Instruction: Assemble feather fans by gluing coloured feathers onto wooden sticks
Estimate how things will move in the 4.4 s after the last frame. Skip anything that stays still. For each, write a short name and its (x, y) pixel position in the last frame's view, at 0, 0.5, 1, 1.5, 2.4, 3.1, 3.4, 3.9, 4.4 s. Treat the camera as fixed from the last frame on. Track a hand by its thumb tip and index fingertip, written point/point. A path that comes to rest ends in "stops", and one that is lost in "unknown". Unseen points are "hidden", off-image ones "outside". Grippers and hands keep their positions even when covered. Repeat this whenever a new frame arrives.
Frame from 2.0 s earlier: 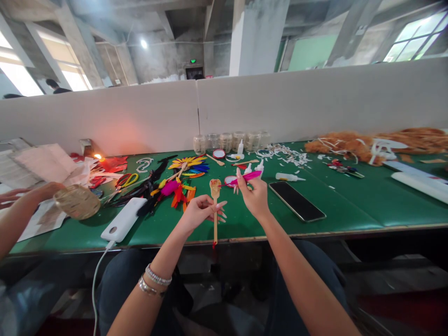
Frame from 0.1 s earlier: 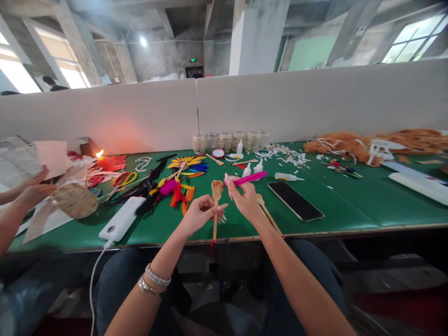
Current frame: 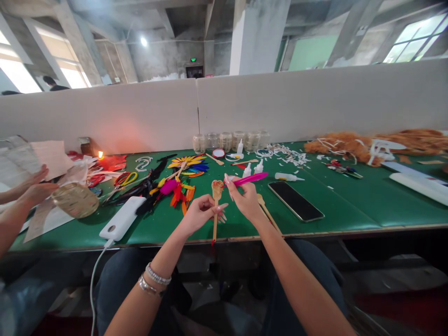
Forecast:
wooden fan handle with red tassel: (216, 210) (216, 210) (216, 210) (215, 209) (207, 200) (206, 198) (209, 200) (210, 202) (175, 184)
magenta feather: (252, 177) (252, 179) (251, 178) (251, 178) (183, 169) (204, 170) (199, 167) (213, 164) (168, 142)
left hand: (226, 206)/(215, 210) (226, 206)/(215, 210) (226, 205)/(215, 209) (225, 205)/(214, 209) (214, 193)/(216, 198) (210, 190)/(210, 193) (209, 192)/(210, 193) (213, 195)/(213, 197) (179, 179)/(178, 180)
right hand: (227, 180)/(230, 194) (227, 181)/(231, 194) (227, 180)/(230, 196) (228, 180)/(230, 195) (228, 181)/(227, 184) unknown

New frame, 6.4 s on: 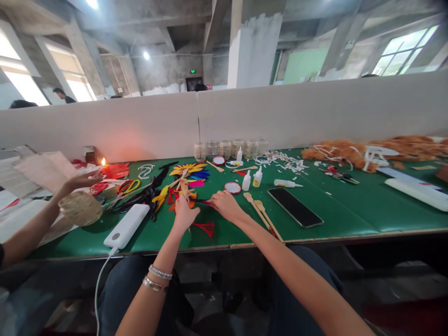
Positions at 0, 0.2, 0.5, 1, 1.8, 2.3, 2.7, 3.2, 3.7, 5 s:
wooden fan handle with red tassel: hidden (187, 193) (186, 192) (144, 186) (186, 195) (180, 194) (183, 194) (184, 194) (178, 194) (176, 192)
magenta feather: hidden hidden hidden (154, 174) (177, 170) (179, 168) (182, 172) (189, 175) (193, 172) (178, 169)
bunch of magenta feathers: (203, 203) (202, 201) (202, 202) (204, 205) (208, 210) (192, 216) (199, 211) (201, 211) (192, 212) (194, 208)
right hand: (209, 203)/(211, 205) (209, 202)/(211, 204) (210, 203)/(212, 206) (222, 193)/(222, 196) (208, 206)/(217, 214) (224, 192)/(232, 206) (205, 203)/(205, 211) (213, 198)/(217, 206) (217, 193)/(225, 202) (221, 196)/(229, 204)

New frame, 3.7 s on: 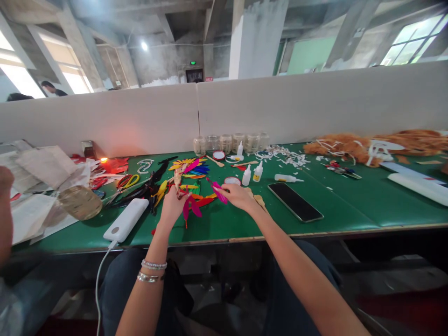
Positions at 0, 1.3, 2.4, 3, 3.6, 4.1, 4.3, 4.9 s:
magenta feather: (192, 166) (176, 164) (198, 168) (191, 166) (202, 174) (205, 183) (202, 177) (201, 176)
small magenta feather: hidden hidden (215, 214) (214, 206) (226, 197) (227, 197) (223, 196) (223, 197)
bunch of red and orange feathers: (203, 202) (203, 202) (203, 202) (204, 201) (204, 201) (197, 213) stops
left hand: (189, 193)/(181, 193) (192, 191)/(179, 194) (190, 195)/(181, 192) (187, 190)/(180, 190) (184, 195)/(179, 191) (181, 190)/(178, 191) (180, 191)/(178, 190) (183, 189)/(177, 189)
right hand: (216, 188)/(224, 197) (220, 191)/(229, 198) (220, 192)/(233, 201) (218, 213)/(218, 207) (223, 195)/(222, 193) (225, 195)/(225, 195) (223, 197)/(224, 196) (227, 194)/(226, 194)

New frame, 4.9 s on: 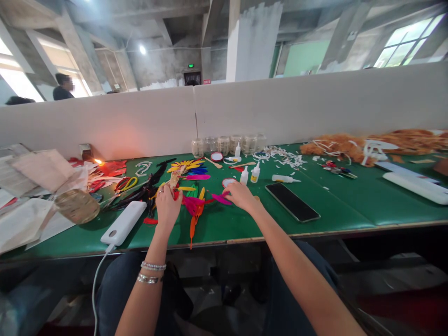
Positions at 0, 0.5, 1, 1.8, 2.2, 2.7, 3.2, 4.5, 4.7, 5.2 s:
wooden fan handle with red tassel: (172, 189) (179, 190) (180, 189) (174, 188) (169, 193) (159, 196) (183, 199) (204, 202) stops
magenta feather: (198, 177) (195, 172) (188, 167) (182, 158) (185, 164) (174, 159) (200, 165) (229, 181) stops
broad magenta feather: hidden hidden hidden hidden hidden (200, 198) (234, 176) (240, 171) stops
small magenta feather: (221, 199) (214, 180) stops
bunch of magenta feathers: (194, 204) (194, 204) (194, 204) (194, 204) (197, 207) (182, 198) stops
bunch of red and orange feathers: (195, 217) (195, 217) (195, 217) (195, 217) (192, 223) (199, 211) (205, 200) hidden hidden hidden
left hand: (181, 191)/(175, 191) (194, 192)/(189, 189) (195, 192)/(182, 195) (188, 189)/(177, 195) (179, 193)/(172, 196) (170, 191)/(162, 196) (200, 195)/(186, 200) (214, 200)/(210, 205) stops
right hand: (225, 195)/(224, 196) (220, 191)/(215, 191) (216, 192)/(210, 183) (233, 167)/(236, 183) (196, 215)/(194, 224) (195, 195)/(190, 203) (224, 173)/(225, 187) (226, 171)/(230, 170) stops

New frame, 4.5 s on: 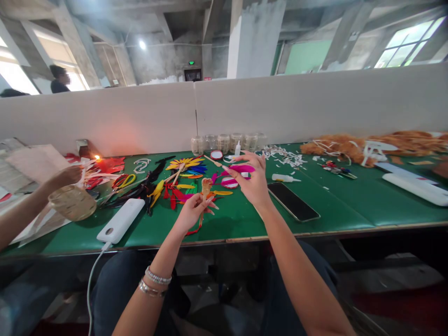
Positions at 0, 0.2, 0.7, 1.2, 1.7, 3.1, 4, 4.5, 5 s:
magenta feather: (230, 179) (229, 179) (229, 179) (231, 181) hidden (235, 190) stops
broad magenta feather: (242, 169) (241, 169) (241, 169) (241, 170) (244, 176) (250, 181) (248, 176) stops
right hand: (227, 168)/(231, 167) (227, 169)/(233, 165) (228, 169)/(233, 166) (228, 169)/(233, 168) (227, 185)/(230, 179) (228, 183)/(229, 186) (230, 183)/(229, 180) stops

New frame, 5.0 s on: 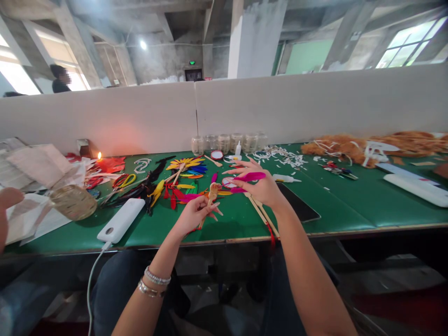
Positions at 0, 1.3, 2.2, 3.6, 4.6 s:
wooden fan handle with red tassel: (209, 203) (189, 193) (170, 192) (164, 190) (168, 192)
magenta feather: (238, 189) (203, 157) (186, 154) (169, 157) (176, 163)
broad magenta feather: (249, 176) (197, 146) (180, 144) (160, 150) (168, 156)
magenta feather: hidden hidden hidden (205, 182) (214, 179)
bunch of magenta feathers: (183, 196) hidden (190, 198) (181, 204) (189, 189)
left hand: (219, 204)/(214, 209) (196, 188)/(195, 190) (177, 180)/(174, 187) (184, 185)/(171, 193) (187, 187)/(178, 189)
right hand: (231, 180)/(229, 181) (247, 164)/(239, 163) (202, 195)/(203, 192) (214, 180)/(216, 187) (222, 176)/(225, 186)

